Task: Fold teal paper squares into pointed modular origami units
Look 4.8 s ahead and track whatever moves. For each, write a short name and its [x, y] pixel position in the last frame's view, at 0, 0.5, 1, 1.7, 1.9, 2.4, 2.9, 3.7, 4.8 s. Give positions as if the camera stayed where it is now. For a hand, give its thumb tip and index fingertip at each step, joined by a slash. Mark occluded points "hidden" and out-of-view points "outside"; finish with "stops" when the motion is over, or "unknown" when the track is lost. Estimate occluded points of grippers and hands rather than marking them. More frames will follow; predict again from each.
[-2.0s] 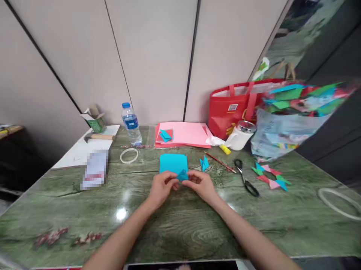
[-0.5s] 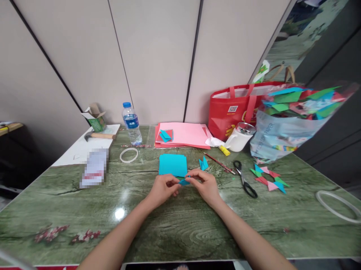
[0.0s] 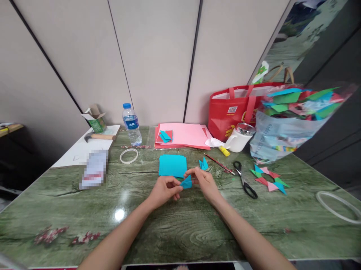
folded teal origami unit: [187, 182] [187, 184] [187, 183] [180, 177] [181, 177] [181, 176] [183, 178] [200, 160] [219, 168]
left hand: [185, 187]/[182, 189] [190, 190]/[185, 191] [185, 189]/[183, 191] [182, 182]/[179, 181] [176, 179]/[178, 179] [173, 176]/[180, 172] [181, 179]/[179, 179] [173, 176]/[172, 168] [173, 176]/[176, 170]
right hand: [194, 170]/[187, 178] [188, 176]/[190, 185] [180, 185]/[188, 187] [184, 182]/[186, 188] [184, 178]/[183, 174] [183, 179]/[184, 182] [181, 182]/[188, 186] [203, 165]/[199, 169] [186, 178]/[182, 176]

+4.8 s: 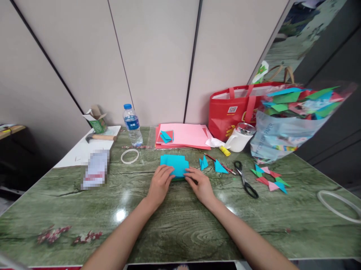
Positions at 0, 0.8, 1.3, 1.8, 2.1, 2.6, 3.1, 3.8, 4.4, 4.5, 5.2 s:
teal paper square: [177, 167] [173, 167] [176, 175] [178, 175] [179, 177] [180, 178] [181, 178] [181, 178] [181, 178] [181, 178] [180, 183]
left hand: [174, 176]/[177, 170] [179, 177]/[170, 160] [177, 176]/[172, 165] [176, 174]/[175, 168] [176, 174]/[176, 170] [175, 173]/[176, 170] [175, 174]/[176, 170] [175, 174]/[175, 170] [175, 174]/[176, 171] [175, 173]/[176, 170] [177, 179]/[181, 177]

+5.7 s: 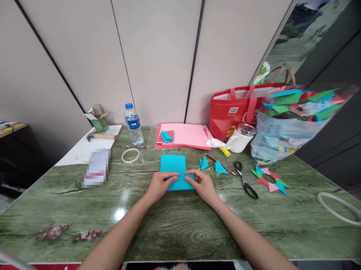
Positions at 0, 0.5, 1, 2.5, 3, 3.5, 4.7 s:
teal paper square: [180, 182] [181, 183] [181, 180] [179, 176] [178, 174] [182, 184] [183, 181]
left hand: [177, 177]/[180, 175] [178, 177]/[181, 175] [178, 177]/[181, 174] [174, 173]/[176, 169] [172, 171]/[174, 167] [178, 179]/[182, 177] [185, 184]/[181, 181]

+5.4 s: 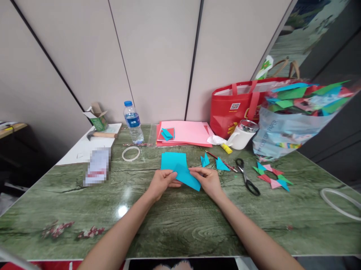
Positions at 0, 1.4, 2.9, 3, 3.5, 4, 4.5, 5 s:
teal paper square: [186, 177] [186, 169] [184, 165] [183, 168] [178, 170] [179, 171] [181, 174] [183, 177]
left hand: [179, 173]/[181, 179] [181, 176]/[183, 170] [177, 171]/[175, 165] [181, 174]/[179, 167] [182, 179]/[181, 173] [182, 179]/[180, 170] [180, 178]/[178, 179] [177, 175]/[179, 173]
right hand: [191, 172]/[189, 170] [189, 175]/[192, 160] [195, 169]/[193, 166] [193, 172]/[189, 169] [182, 184]/[181, 171] [183, 186]/[182, 170] [188, 178]/[185, 168] [193, 170]/[193, 162]

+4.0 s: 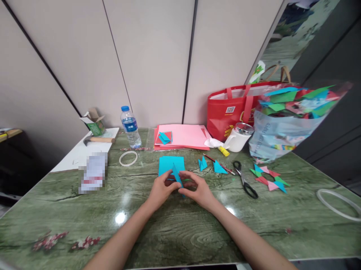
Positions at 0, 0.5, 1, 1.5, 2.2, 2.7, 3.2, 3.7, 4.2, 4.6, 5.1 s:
teal paper square: [177, 175] [179, 178] [181, 182] [178, 173] [179, 176] [182, 180] [182, 181] [182, 181] [182, 182] [183, 183] [180, 188]
left hand: [180, 184]/[178, 174] [178, 183]/[176, 184] [175, 180]/[177, 178] [171, 171]/[167, 157] [176, 178]/[174, 181] [176, 178]/[175, 169] [176, 177]/[175, 171] [176, 178]/[176, 173] [177, 179]/[176, 174] [177, 180]/[177, 172] [179, 184]/[182, 180]
right hand: [181, 191]/[180, 175] [186, 183]/[183, 172] [190, 175]/[190, 166] [186, 182]/[185, 181] [185, 181]/[187, 168] [184, 180]/[184, 174] [185, 180]/[185, 175] [185, 180]/[185, 176] [186, 179]/[185, 176] [186, 179]/[185, 176] [183, 183]/[183, 181]

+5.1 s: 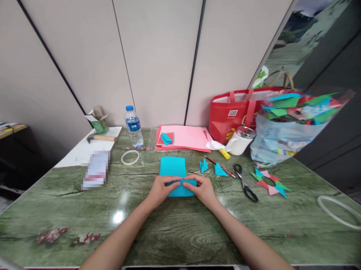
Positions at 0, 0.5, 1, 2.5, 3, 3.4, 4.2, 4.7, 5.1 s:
teal paper square: [181, 188] [181, 189] [181, 186] [176, 178] [175, 178] [175, 179] [182, 181] stops
left hand: [180, 184]/[183, 180] [181, 185]/[183, 181] [179, 182]/[180, 179] [172, 175]/[172, 173] [171, 175]/[171, 172] [173, 175]/[172, 170] [179, 180]/[179, 185] [181, 182]/[179, 191] [181, 181]/[179, 190]
right hand: [184, 183]/[183, 181] [184, 184]/[184, 181] [186, 179]/[184, 177] [182, 182]/[183, 180] [186, 177]/[185, 179] [188, 173]/[187, 175] [186, 176]/[185, 177] stops

